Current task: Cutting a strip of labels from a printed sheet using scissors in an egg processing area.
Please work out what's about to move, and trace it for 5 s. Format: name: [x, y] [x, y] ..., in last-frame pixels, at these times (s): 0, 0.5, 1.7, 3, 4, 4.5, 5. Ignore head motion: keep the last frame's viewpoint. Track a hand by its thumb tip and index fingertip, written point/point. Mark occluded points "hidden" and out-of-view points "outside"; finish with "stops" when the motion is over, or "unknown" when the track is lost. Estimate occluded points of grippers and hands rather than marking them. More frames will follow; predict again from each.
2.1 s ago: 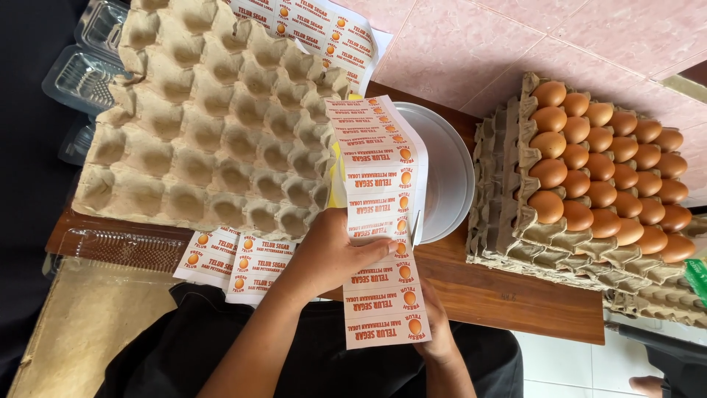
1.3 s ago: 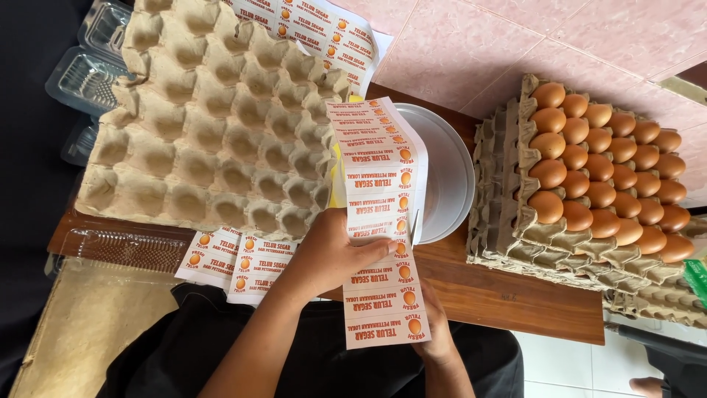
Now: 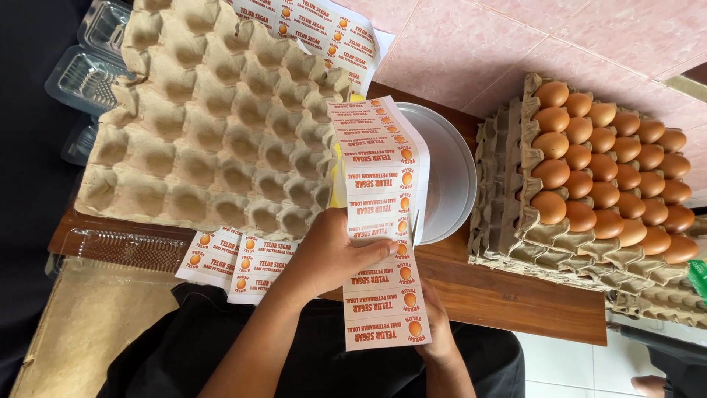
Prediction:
black-handled scissors: [414, 238] [415, 237] [413, 237] [414, 236] [414, 235] [414, 235] [411, 260]

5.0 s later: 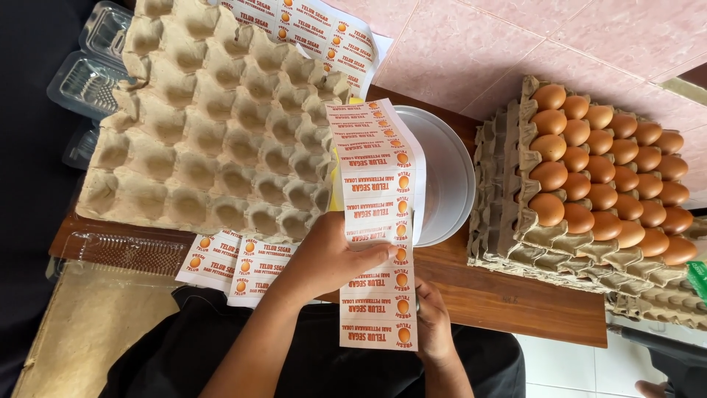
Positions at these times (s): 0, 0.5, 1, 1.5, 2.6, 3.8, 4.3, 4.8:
strip of printed egg labels: [377, 218] [372, 222] [370, 229] [361, 217] [369, 226] [360, 228] stops
black-handled scissors: [410, 262] [407, 286] hidden hidden [407, 238] stops
left hand: [392, 250]/[396, 222] [379, 207]/[378, 228] [375, 210]/[382, 191] [365, 210]/[367, 183] [379, 251]/[381, 221] [370, 254]/[371, 218] stops
right hand: [404, 300]/[385, 286] [397, 315]/[383, 304] [396, 326]/[382, 316] [395, 317]/[379, 316] [398, 307]/[382, 306] [391, 311]/[381, 307] [400, 308]/[383, 285] [399, 310]/[383, 289]

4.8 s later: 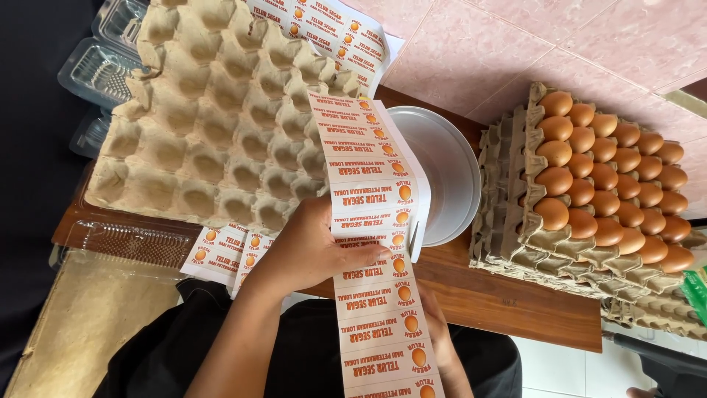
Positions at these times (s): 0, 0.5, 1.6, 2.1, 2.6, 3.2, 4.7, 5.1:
right hand: [403, 309]/[387, 288] [406, 312]/[398, 285] [403, 310]/[386, 297] [403, 304]/[392, 295] [406, 307]/[397, 287] [405, 311]/[393, 292] [402, 308]/[393, 305] [400, 307]/[394, 309]

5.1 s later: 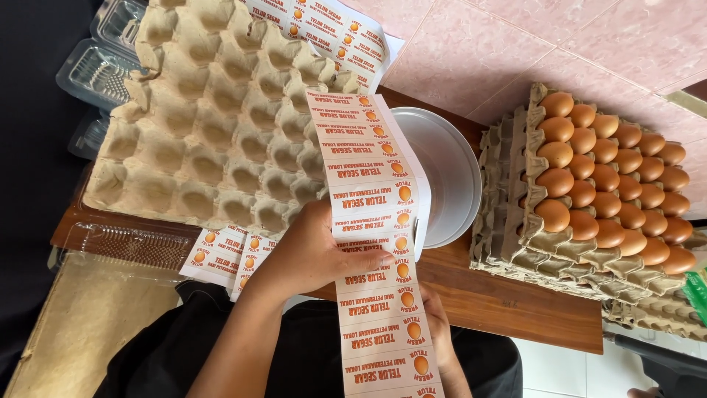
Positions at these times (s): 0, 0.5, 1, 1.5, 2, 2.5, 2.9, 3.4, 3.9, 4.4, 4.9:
strip of printed egg labels: [371, 230] [371, 229] [372, 230] [368, 225] [372, 224] [362, 223] [368, 228] [370, 232] [367, 234] [333, 240] [358, 227]
black-handled scissors: [415, 240] [416, 237] [415, 238] [407, 279] [412, 278] [406, 279] [401, 285] [400, 290] [398, 296] [401, 304] [408, 307]
left hand: [386, 256]/[388, 219] [389, 258]/[388, 218] [390, 259]/[389, 219] [368, 199]/[383, 202] [378, 211]/[386, 198] [367, 206]/[375, 195] [366, 192]/[383, 208] [378, 218]/[381, 198] [373, 209]/[379, 195] [335, 226]/[340, 206] [355, 208]/[362, 184]
right hand: [400, 310]/[394, 312] [402, 306]/[393, 308] [403, 307]/[391, 304] [398, 303]/[389, 298] [406, 293]/[388, 283] [391, 291]/[379, 286] [396, 308]/[399, 317] [392, 312]/[384, 318] [392, 320]/[403, 329] [390, 328]/[398, 337] [397, 335]/[405, 344]

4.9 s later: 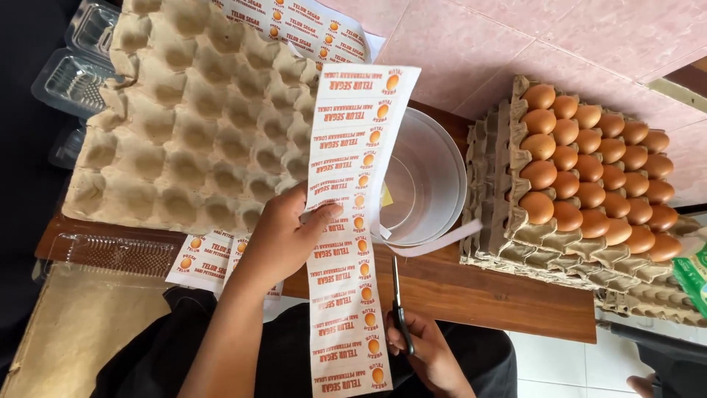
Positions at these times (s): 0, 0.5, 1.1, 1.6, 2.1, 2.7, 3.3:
strip of printed egg labels: [341, 227] [353, 222] [304, 278] [313, 200] [349, 224] [359, 229] [361, 229]
black-handled scissors: [398, 304] [405, 287] [408, 287] [410, 288] [397, 282] [400, 273] [399, 269]
left hand: [336, 207]/[344, 183] [348, 212]/[355, 183] [259, 196]/[256, 172] [297, 187]/[282, 158] [345, 205]/[350, 184] [358, 213]/[366, 189] [369, 238]/[370, 203]
right hand: [387, 332]/[395, 341] [398, 316]/[397, 323] [419, 308]/[420, 317] [398, 314]/[408, 324] [393, 316]/[372, 304] [392, 301]/[371, 284] [395, 299]/[372, 279]

